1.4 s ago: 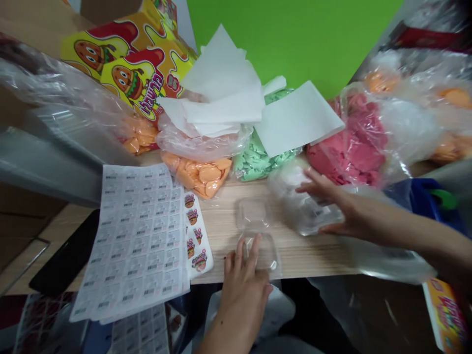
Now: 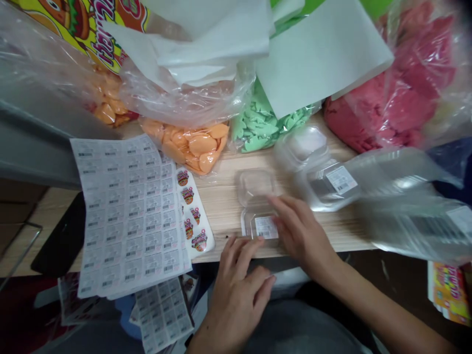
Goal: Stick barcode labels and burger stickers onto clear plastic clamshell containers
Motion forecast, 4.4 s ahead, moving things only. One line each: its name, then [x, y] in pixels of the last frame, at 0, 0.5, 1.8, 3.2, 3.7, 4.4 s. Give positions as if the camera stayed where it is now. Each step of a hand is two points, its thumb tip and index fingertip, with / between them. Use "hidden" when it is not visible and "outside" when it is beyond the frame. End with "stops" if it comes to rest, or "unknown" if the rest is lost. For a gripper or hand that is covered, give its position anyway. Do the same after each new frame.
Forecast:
clear plastic clamshell container: [260, 207] [260, 218] [327, 169] stops
clear plastic clamshell container: hidden hidden [249, 222] [251, 216] [266, 218] [273, 238]
partly used barcode label sheet: [286, 278] [299, 274] [266, 320] [265, 285] [287, 328] outside
white barcode label: [266, 227] [273, 212] [344, 179] stops
white barcode label: hidden hidden hidden [255, 235] [277, 237] hidden
left hand: [266, 271]/[269, 279] [270, 280]/[278, 283] [247, 273]/[265, 279] [249, 264]/[251, 267] [231, 267]/[243, 285] [275, 292]/[282, 293]
right hand: [271, 226]/[268, 194] [265, 240]/[255, 204] [314, 329]/[273, 311] [260, 254]/[258, 219] [271, 242]/[267, 226] [285, 302]/[275, 242]

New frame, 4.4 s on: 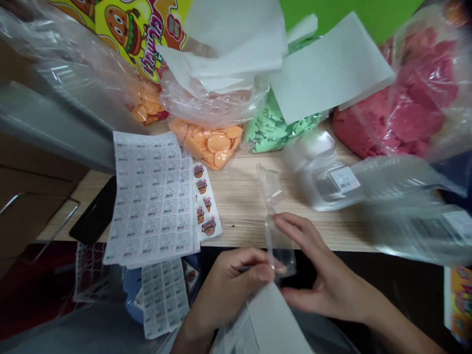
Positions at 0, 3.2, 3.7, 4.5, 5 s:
clear plastic clamshell container: [275, 221] [245, 213] [439, 37] [329, 168] [329, 168]
partly used barcode label sheet: [262, 326] hidden hidden [281, 288] [273, 266]
right hand: [282, 281]/[276, 223] [278, 232]/[263, 206] outside/[443, 96] [313, 288]/[294, 233] [279, 272]/[276, 262]

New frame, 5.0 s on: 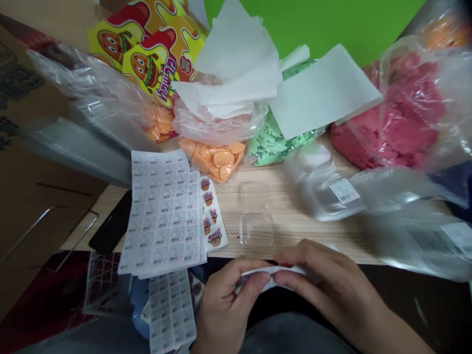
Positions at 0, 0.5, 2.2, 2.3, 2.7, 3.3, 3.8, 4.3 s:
clear plastic clamshell container: [256, 215] [256, 215] [256, 215] [256, 215] [256, 215] [256, 215] [267, 215] [321, 178]
partly used barcode label sheet: [274, 275] [292, 321] [284, 316] [281, 318] [288, 297] [288, 293] [260, 293] [262, 227]
white barcode label: hidden hidden hidden [279, 234] [259, 230] [259, 230] [278, 234] hidden
left hand: [264, 270]/[268, 273] [281, 287]/[270, 265] [278, 303]/[283, 310] [277, 312]/[278, 319] [258, 282]/[263, 287] [253, 269]/[257, 277] [252, 287]/[265, 294] [225, 194]/[227, 196]
right hand: [279, 281]/[276, 271] [295, 295]/[294, 278] unknown

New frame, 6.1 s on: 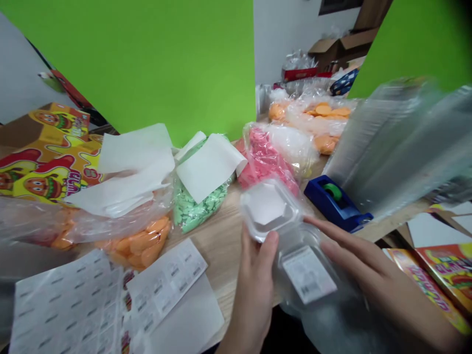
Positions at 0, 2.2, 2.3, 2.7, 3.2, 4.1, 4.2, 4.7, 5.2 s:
partly used barcode label sheet: [176, 303] outside outside outside stops
burger sticker sheet: [128, 305] [128, 305] [128, 305] [119, 331] outside outside outside outside outside
stack of barcode label sheets: [68, 310] [68, 310] [68, 310] outside outside outside outside outside outside
white barcode label: [308, 275] [251, 270] stops
left hand: [269, 236]/[254, 219] [45, 324]/[40, 314] [63, 334]/[59, 320] outside outside outside outside outside/[202, 330] [175, 329]/[175, 351]

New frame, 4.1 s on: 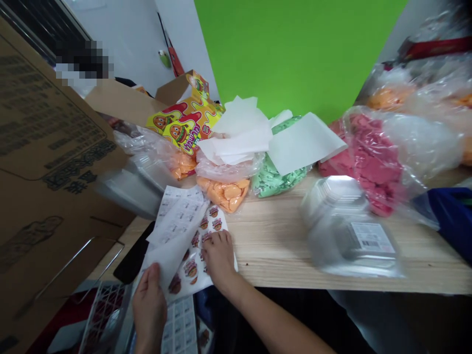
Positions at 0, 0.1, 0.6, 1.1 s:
burger sticker sheet: [199, 254] [197, 256] [280, 282] [296, 295]
stack of barcode label sheets: [168, 248] [167, 248] [176, 256] [176, 256]
left hand: [156, 263]/[159, 261] [156, 264]/[161, 263] [281, 301]/[282, 267] [288, 250]/[283, 265]
right hand: [199, 247]/[202, 236] [208, 246]/[210, 235] [304, 314]/[311, 299] [328, 332]/[321, 320]

